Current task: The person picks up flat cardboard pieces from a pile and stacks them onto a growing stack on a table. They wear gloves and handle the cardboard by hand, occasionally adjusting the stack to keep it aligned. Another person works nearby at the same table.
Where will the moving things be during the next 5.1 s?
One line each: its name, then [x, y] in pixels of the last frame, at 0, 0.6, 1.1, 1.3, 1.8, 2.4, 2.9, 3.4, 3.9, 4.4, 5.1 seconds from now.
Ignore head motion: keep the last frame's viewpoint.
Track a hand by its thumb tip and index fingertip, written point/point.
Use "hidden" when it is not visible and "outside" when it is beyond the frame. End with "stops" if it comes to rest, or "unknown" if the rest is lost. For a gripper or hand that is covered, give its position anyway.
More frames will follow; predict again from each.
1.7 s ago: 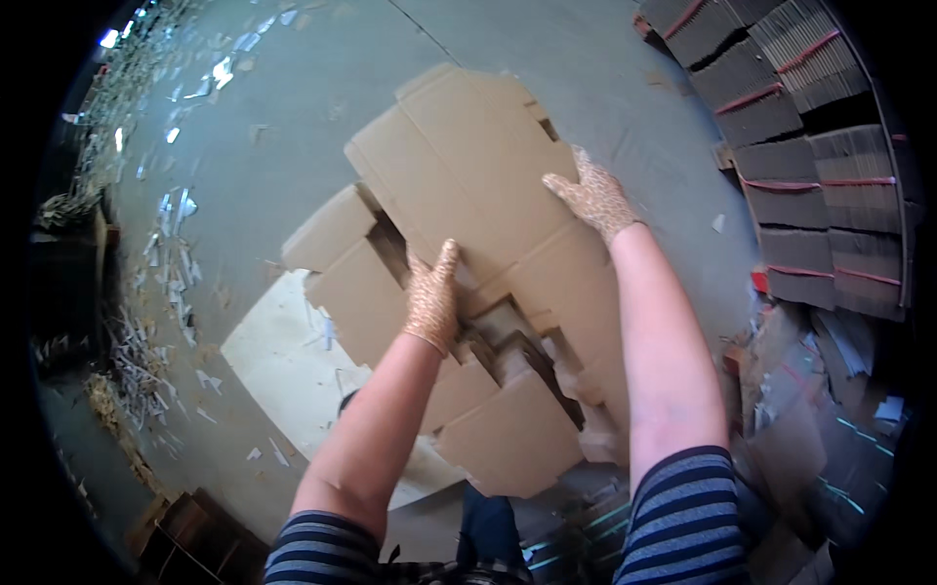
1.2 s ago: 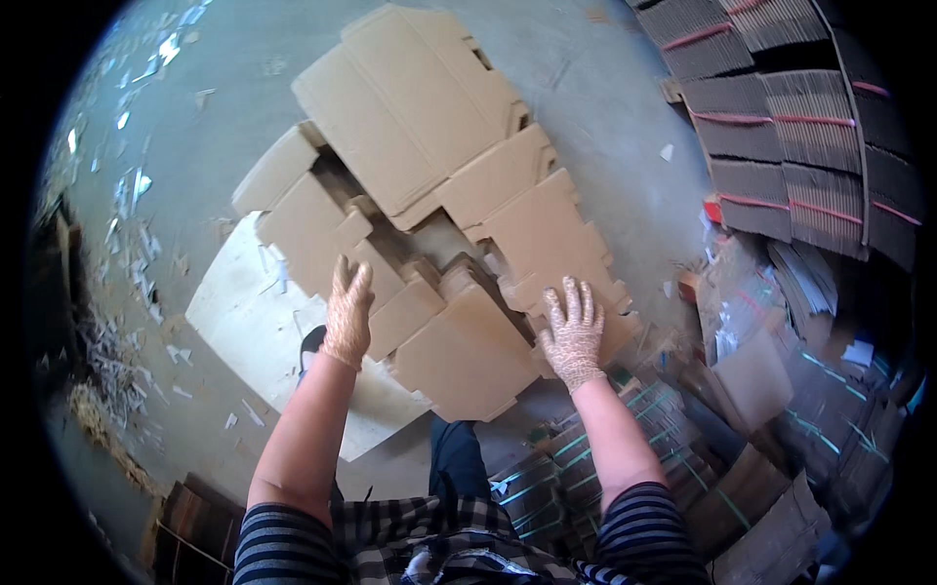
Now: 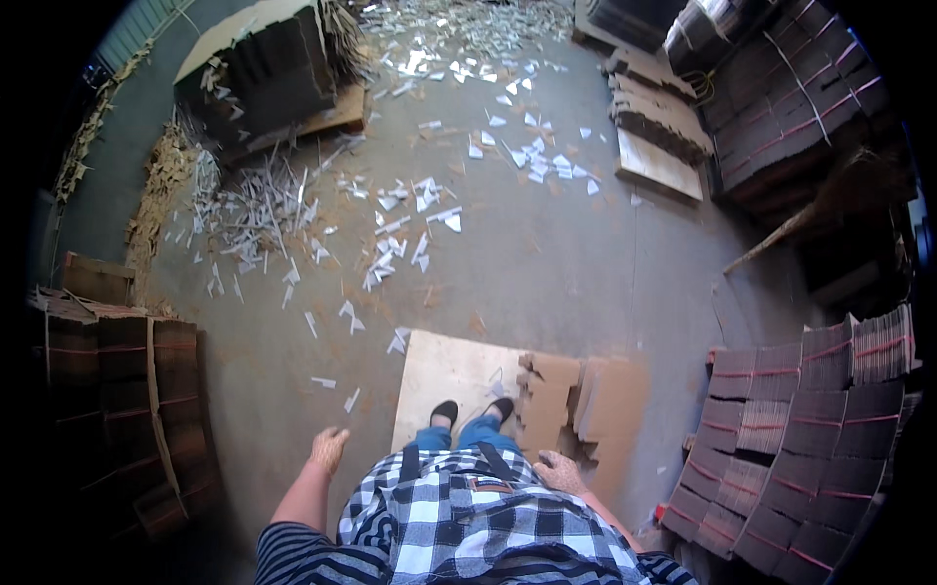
left hand: [349, 428]/[340, 422] [367, 302]/[360, 292] [328, 212]/[325, 214] [335, 141]/[335, 143] [280, 168]/[279, 172] [239, 148]/[239, 155] [243, 34]/[238, 32] [252, 32]/[246, 33] [218, 59]/[207, 66] [216, 77]/[208, 83] outside
right hand: [535, 465]/[542, 451] [572, 351]/[575, 346] [544, 253]/[550, 259] [528, 256]/[534, 263] [501, 125]/[507, 131] [315, 54]/[323, 59] [288, 12]/[291, 2] [285, 20]/[286, 10] [286, 19]/[286, 9] [287, 19]/[286, 9] outside

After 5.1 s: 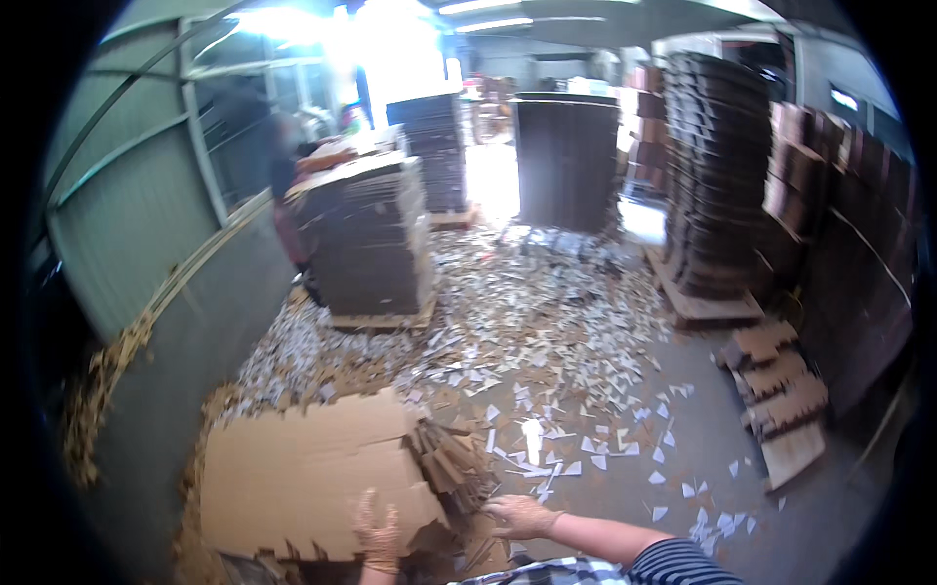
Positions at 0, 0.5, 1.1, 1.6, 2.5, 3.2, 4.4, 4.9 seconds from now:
bunch of long cardboard trim strips: hidden hidden hidden hidden [410, 153] [407, 177] [411, 148] [433, 172]
left hand: [393, 513]/[375, 497] [592, 435]/[590, 425] [545, 301]/[541, 296] [497, 228]/[491, 223] [391, 159]/[380, 158] stops
right hand: [492, 535]/[488, 510] [635, 500]/[637, 497] [614, 328]/[619, 333] [591, 268]/[595, 271] [460, 181]/[462, 186] [403, 160]/[405, 163] [411, 140]/[406, 142] [440, 176]/[440, 178]

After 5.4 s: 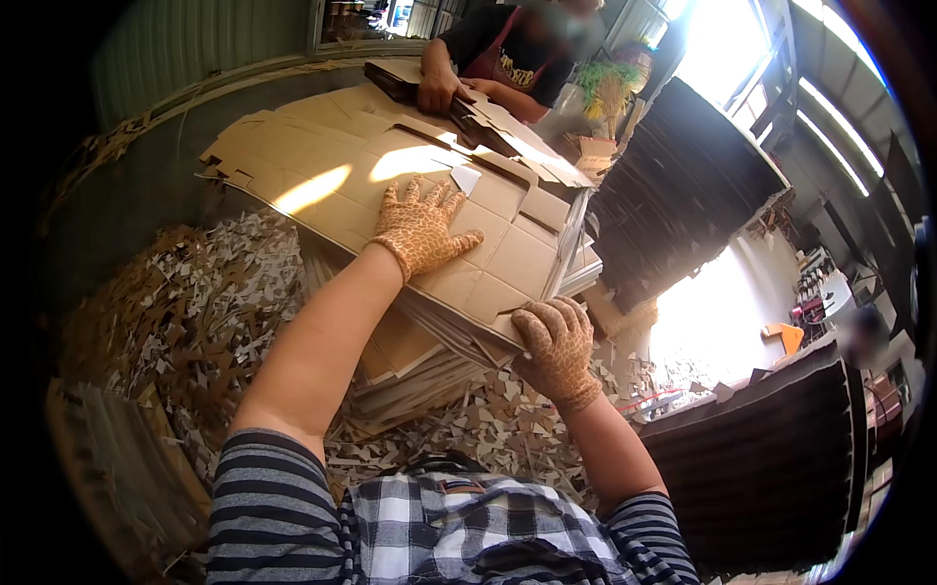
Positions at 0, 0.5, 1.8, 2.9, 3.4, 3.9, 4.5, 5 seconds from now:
bunch of thin cardboard trim strips: [461, 333] [464, 337] [450, 357] [456, 356] [372, 443] hidden hidden hidden
bunch of small cardboard offcuts: hidden hidden [566, 203] [566, 203] [566, 203] [549, 208] [617, 243] hidden
right hand: [517, 344]/[517, 310] [501, 364]/[500, 320] [556, 281]/[555, 230] [488, 393]/[493, 336] [398, 473]/[386, 449] [571, 228]/[568, 187] [626, 259]/[626, 256] [592, 211]/[582, 205]

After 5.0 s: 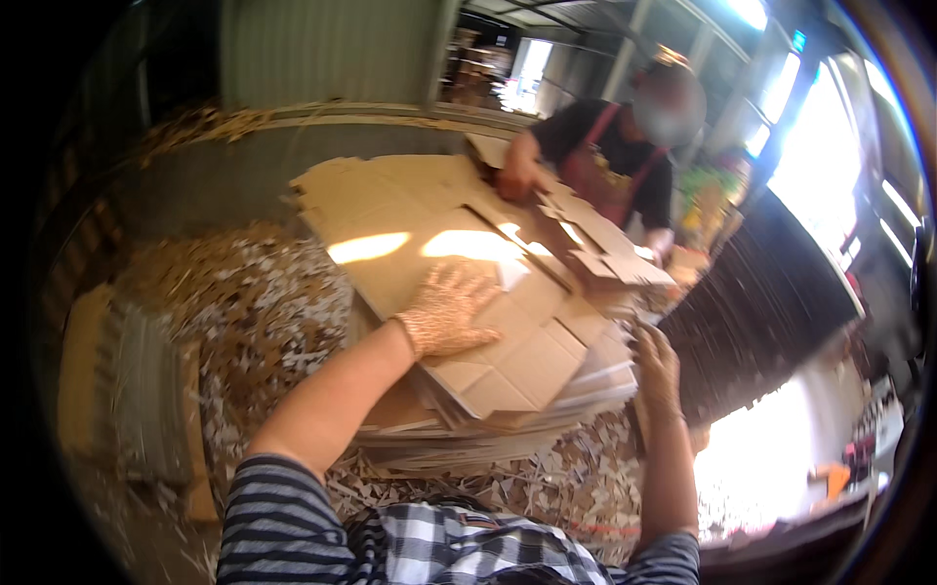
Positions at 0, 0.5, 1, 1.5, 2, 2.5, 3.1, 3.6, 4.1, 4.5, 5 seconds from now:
left hand: [500, 336]/[497, 286] [491, 338]/[490, 289] [485, 340]/[487, 291] [468, 343]/[471, 293] [474, 349]/[476, 297] [477, 348]/[480, 298] [471, 351]/[478, 298] [471, 350]/[482, 297] [477, 348]/[482, 297] [480, 346]/[487, 294] [422, 297]/[420, 248]
right hand: [644, 334]/[638, 325] [583, 319]/[589, 314] [591, 309]/[587, 307] [614, 316]/[621, 310] [613, 322]/[614, 307] [612, 322]/[611, 309] [619, 294]/[620, 291] [620, 303]/[622, 299] [647, 380]/[655, 380] [626, 338]/[635, 328] [557, 344]/[580, 314]

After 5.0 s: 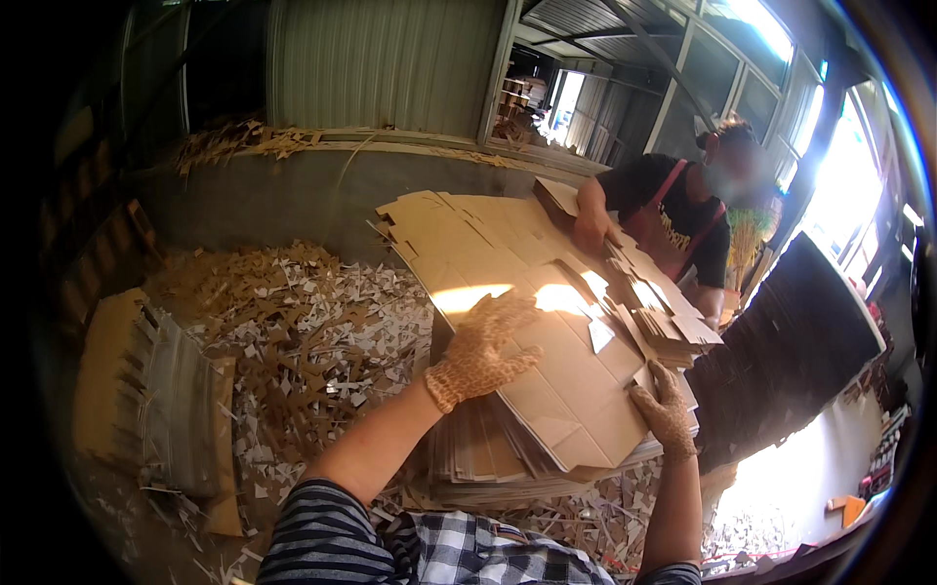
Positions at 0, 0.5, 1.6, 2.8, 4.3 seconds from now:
bundle of large die-cut cardboard sheets: [527, 329] [512, 311] [516, 349] [478, 377] [495, 376]
notched cardboard waste strip: hidden hidden hidden [586, 398] [581, 439]
left hand: [527, 353]/[526, 305] [451, 267]/[443, 282] [455, 284]/[455, 285] [417, 284]/[417, 291] [469, 324]/[469, 314]
right hand: [634, 392]/[652, 364] [643, 379]/[659, 363] [624, 469]/[642, 459] [611, 453]/[620, 450] [538, 492]/[537, 485]

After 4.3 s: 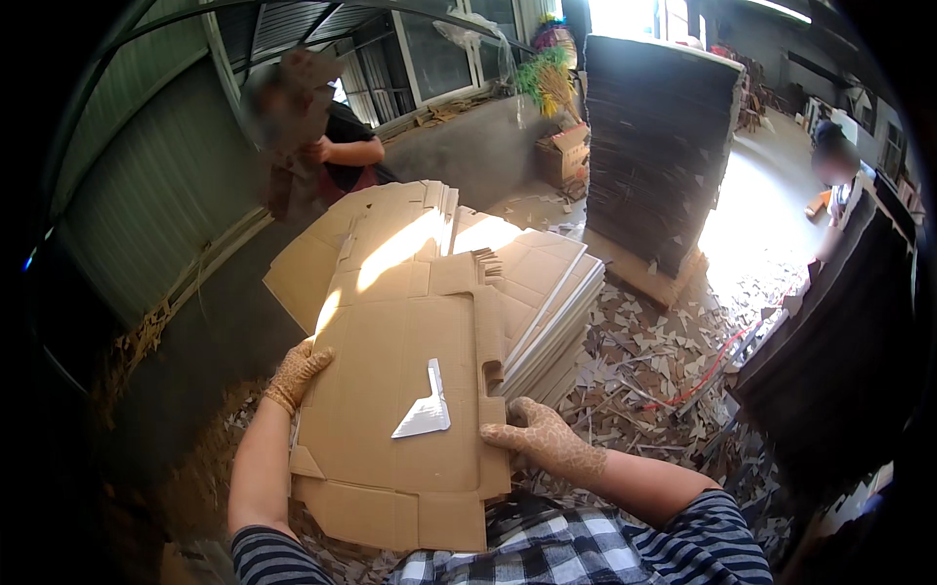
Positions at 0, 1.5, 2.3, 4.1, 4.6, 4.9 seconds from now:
bundle of large die-cut cardboard sheets: [395, 366] [463, 354] [472, 348] [479, 349] [472, 357] [469, 352]
notched cardboard waste strip: [492, 358] [564, 364] [542, 293] [567, 499] [638, 487] hidden
left hand: [334, 349]/[337, 339] [491, 297]/[470, 261] [490, 298]/[466, 263] stops
right hand: [484, 431]/[496, 421] [559, 336]/[585, 333] [526, 287]/[546, 282] [601, 479]/[601, 462] [636, 443]/[631, 435] [564, 353]/[567, 360]

